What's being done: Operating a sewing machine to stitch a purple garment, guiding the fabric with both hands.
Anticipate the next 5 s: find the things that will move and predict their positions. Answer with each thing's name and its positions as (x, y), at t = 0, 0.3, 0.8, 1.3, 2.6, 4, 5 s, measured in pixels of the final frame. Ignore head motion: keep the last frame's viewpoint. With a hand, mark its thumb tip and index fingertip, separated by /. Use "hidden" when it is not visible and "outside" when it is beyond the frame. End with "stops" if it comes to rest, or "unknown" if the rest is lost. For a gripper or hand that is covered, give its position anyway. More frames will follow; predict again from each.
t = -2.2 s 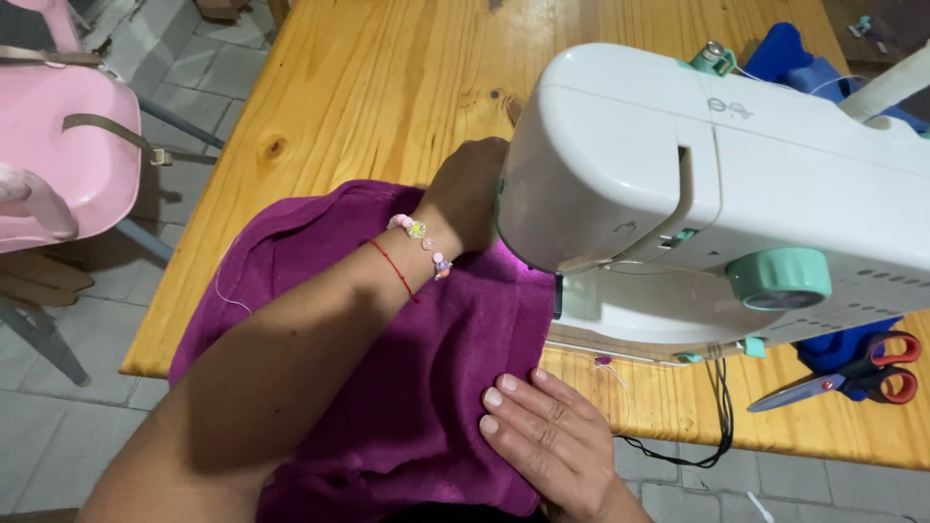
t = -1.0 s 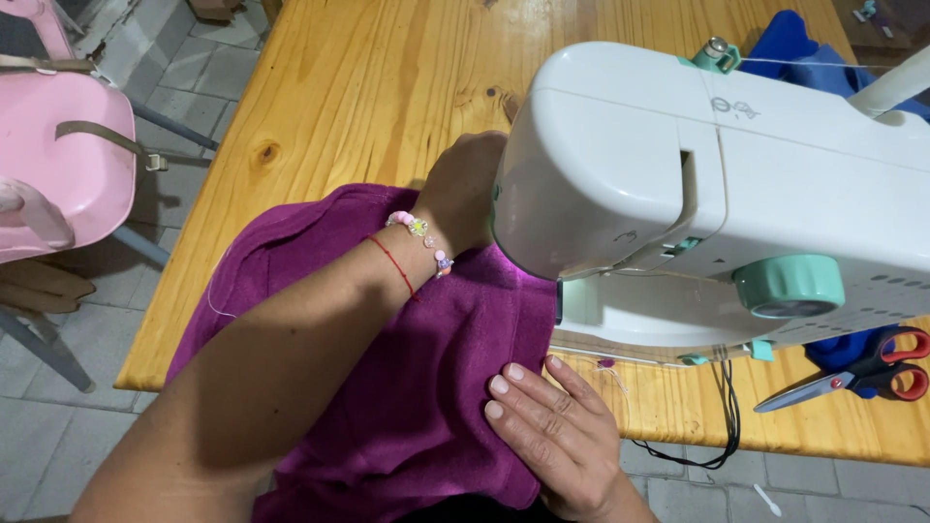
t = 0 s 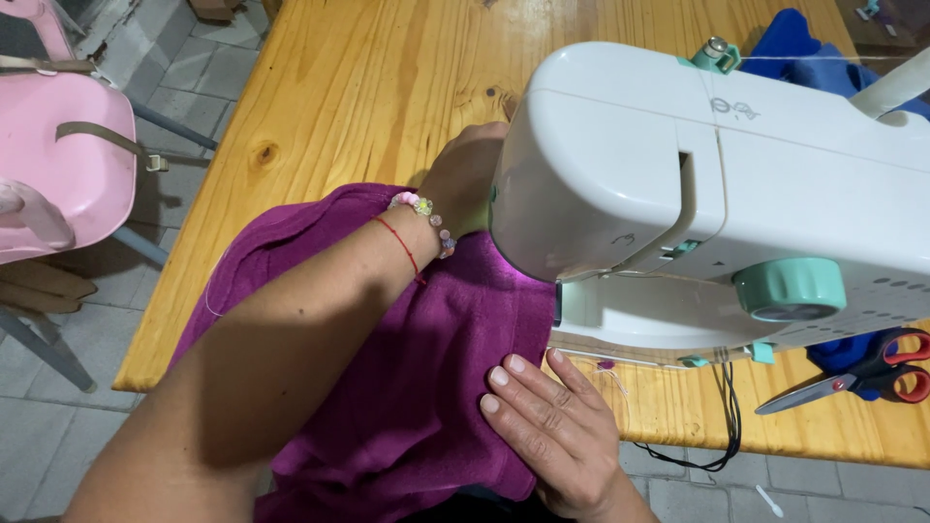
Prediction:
purple garment: (407, 360) (407, 359) (406, 357) (404, 355) (405, 349) (399, 379) (408, 390)
left hand: (516, 174)/(499, 179) (522, 164)/(499, 174) (531, 156)/(512, 173) (525, 163)/(511, 178) (528, 145)/(513, 178) (355, 225)/(382, 216) (488, 208)/(485, 218)
right hand: (524, 432)/(486, 404) (524, 429)/(486, 399) (524, 423)/(484, 397) (518, 417)/(484, 392) (514, 412)/(490, 373) outside (524, 461)/(499, 438)

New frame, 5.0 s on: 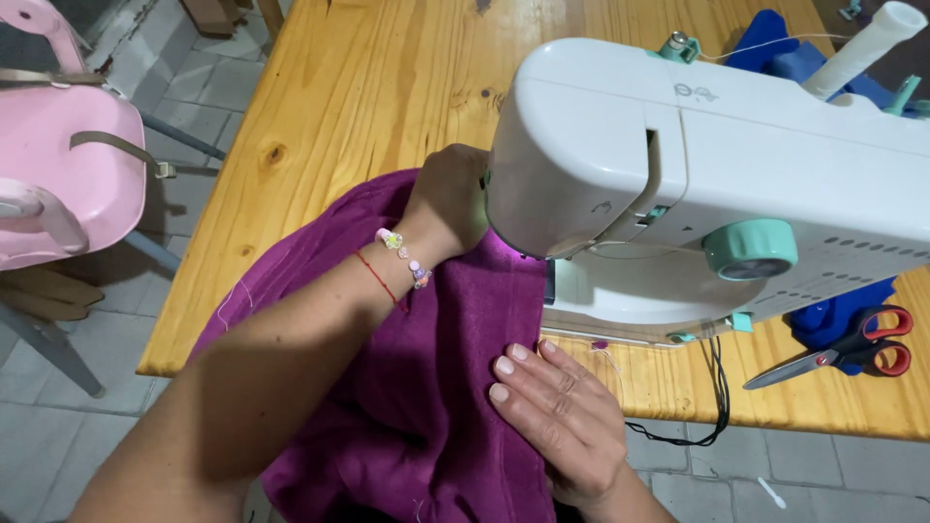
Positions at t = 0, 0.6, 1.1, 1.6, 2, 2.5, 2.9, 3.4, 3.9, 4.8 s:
left hand: (481, 197)/(479, 206) (476, 199)/(474, 197) (482, 196)/(475, 194) (478, 192)/(482, 193) (478, 189)/(482, 190) (487, 189)/(484, 187) (494, 186)/(483, 187) (495, 182)/(491, 178) (492, 181)/(483, 177) (492, 175)/(486, 172)
right hand: (515, 411)/(492, 393) (528, 407)/(495, 385) (537, 408)/(498, 377) (537, 398)/(501, 372) (544, 397)/(504, 369) (543, 389)/(504, 362) (541, 385)/(505, 356) (538, 380)/(503, 351) (537, 373)/(504, 346) (540, 364)/(506, 335)

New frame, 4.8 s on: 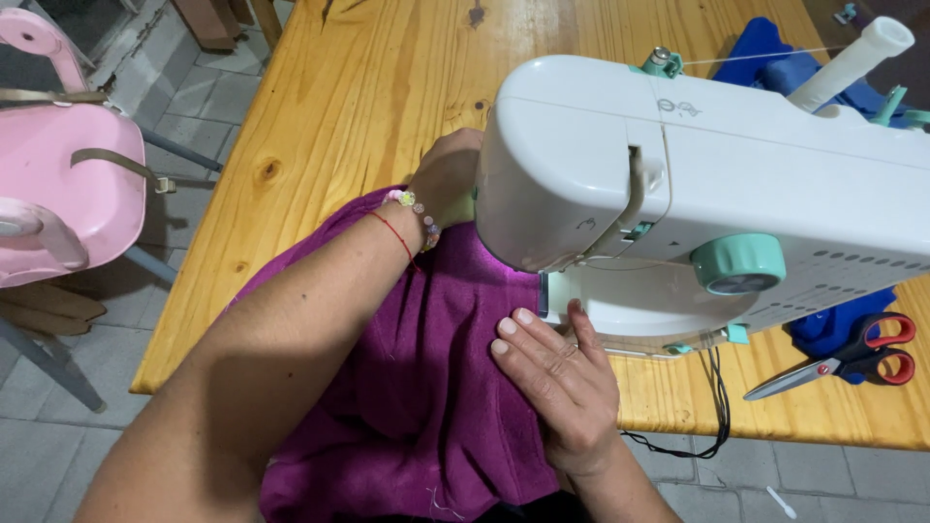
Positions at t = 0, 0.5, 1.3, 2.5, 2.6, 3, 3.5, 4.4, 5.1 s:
purple garment: (410, 360) (411, 358) (411, 357) (410, 363) (406, 367) (392, 383) (385, 353) (396, 358) (399, 356)
left hand: (485, 186)/(478, 183) (492, 174)/(480, 180) (493, 179)/(478, 181) (505, 170)/(498, 182) (495, 161)/(485, 175) (280, 312)/(285, 291) (499, 203)/(497, 222) (479, 203)/(481, 210) (482, 196)/(482, 205)
right hand: (530, 378)/(496, 349) (530, 371)/(498, 344) (530, 363)/(497, 332) (522, 349)/(493, 319) (519, 354)/(491, 323) (516, 461)/(486, 435) (501, 447)/(470, 423) (519, 452)/(483, 422) (518, 441)/(486, 412)

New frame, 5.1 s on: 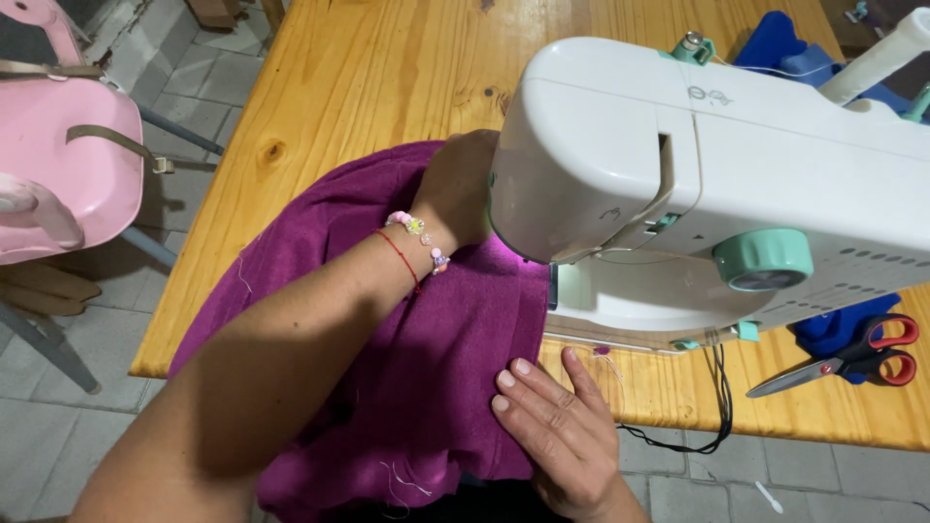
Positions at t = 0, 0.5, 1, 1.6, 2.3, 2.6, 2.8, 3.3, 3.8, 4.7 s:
left hand: (493, 185)/(493, 195) (503, 182)/(500, 184) (512, 176)/(507, 178) (510, 171)/(500, 173) (521, 151)/(505, 172) (521, 163)/(502, 174) (517, 165)/(501, 172) (517, 164)/(500, 174) (523, 163)/(511, 177) (523, 160)/(512, 176)
right hand: (529, 435)/(496, 405) (527, 428)/(494, 396) (526, 423)/(492, 388) (524, 407)/(494, 379) (527, 399)/(495, 370) (527, 401)/(499, 366) (528, 395)/(500, 364) (534, 389)/(501, 358) (536, 384)/(502, 354) (537, 374)/(503, 341)

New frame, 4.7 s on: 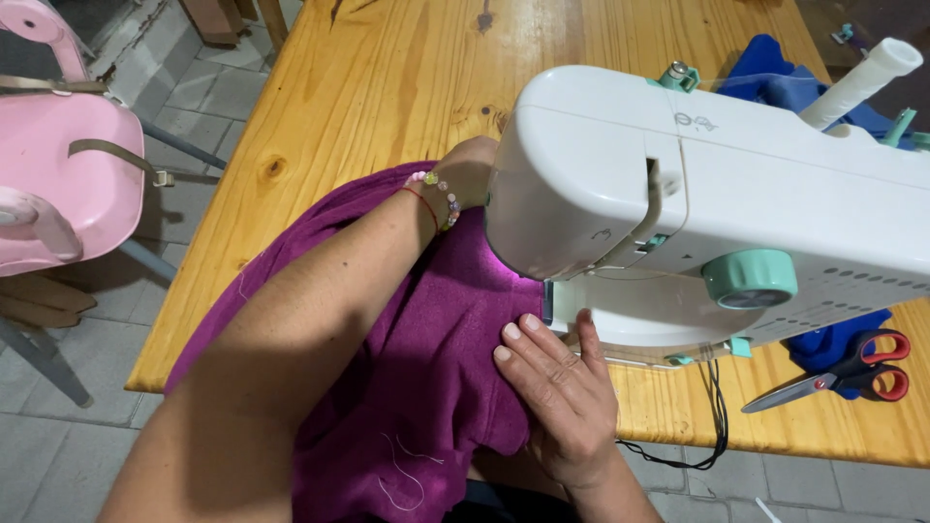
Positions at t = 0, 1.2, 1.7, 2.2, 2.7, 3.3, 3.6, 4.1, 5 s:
purple garment: (404, 349) (406, 348) (405, 349) (406, 365) stops
left hand: (519, 176)/(508, 192) (511, 177)/(502, 190) (507, 175)/(499, 191) (483, 205)/(473, 224) (476, 208)/(481, 217) (496, 199)/(487, 212) (499, 196)/(490, 209) (499, 190)/(500, 200) (499, 190)/(490, 193)
right hand: (533, 388)/(499, 355) (525, 374)/(502, 342) (523, 365)/(505, 337) (492, 511)/(456, 473) outside/(471, 512) (485, 503)/(470, 490) (488, 495)/(472, 482) (488, 488)/(472, 471) (497, 477)/(475, 455)

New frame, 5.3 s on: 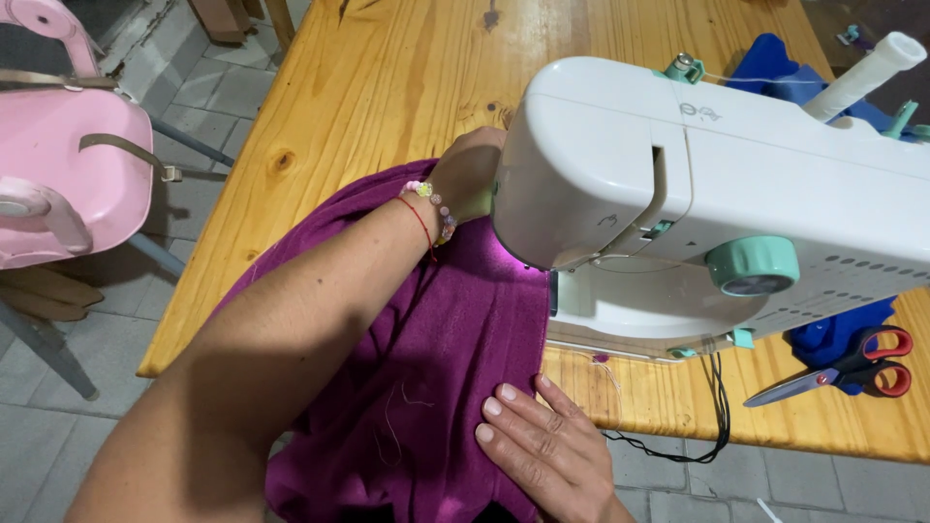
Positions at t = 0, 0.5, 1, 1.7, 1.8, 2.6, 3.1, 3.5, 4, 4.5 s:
left hand: (508, 181)/(497, 184) (522, 169)/(497, 176) (520, 171)/(503, 178) (520, 167)/(509, 178) (516, 167)/(509, 176) (520, 169)/(513, 181) (514, 167)/(513, 180) (517, 169)/(511, 182) (498, 201)/(498, 210) (486, 200)/(490, 211)
right hand: (512, 460)/(480, 433) (528, 464)/(486, 423) (534, 459)/(492, 414) (534, 445)/(494, 403) (535, 444)/(495, 401) (534, 424)/(498, 390) (532, 410)/(501, 383) (530, 403)/(498, 375) (510, 463)/(488, 436) (510, 497)/(500, 484)

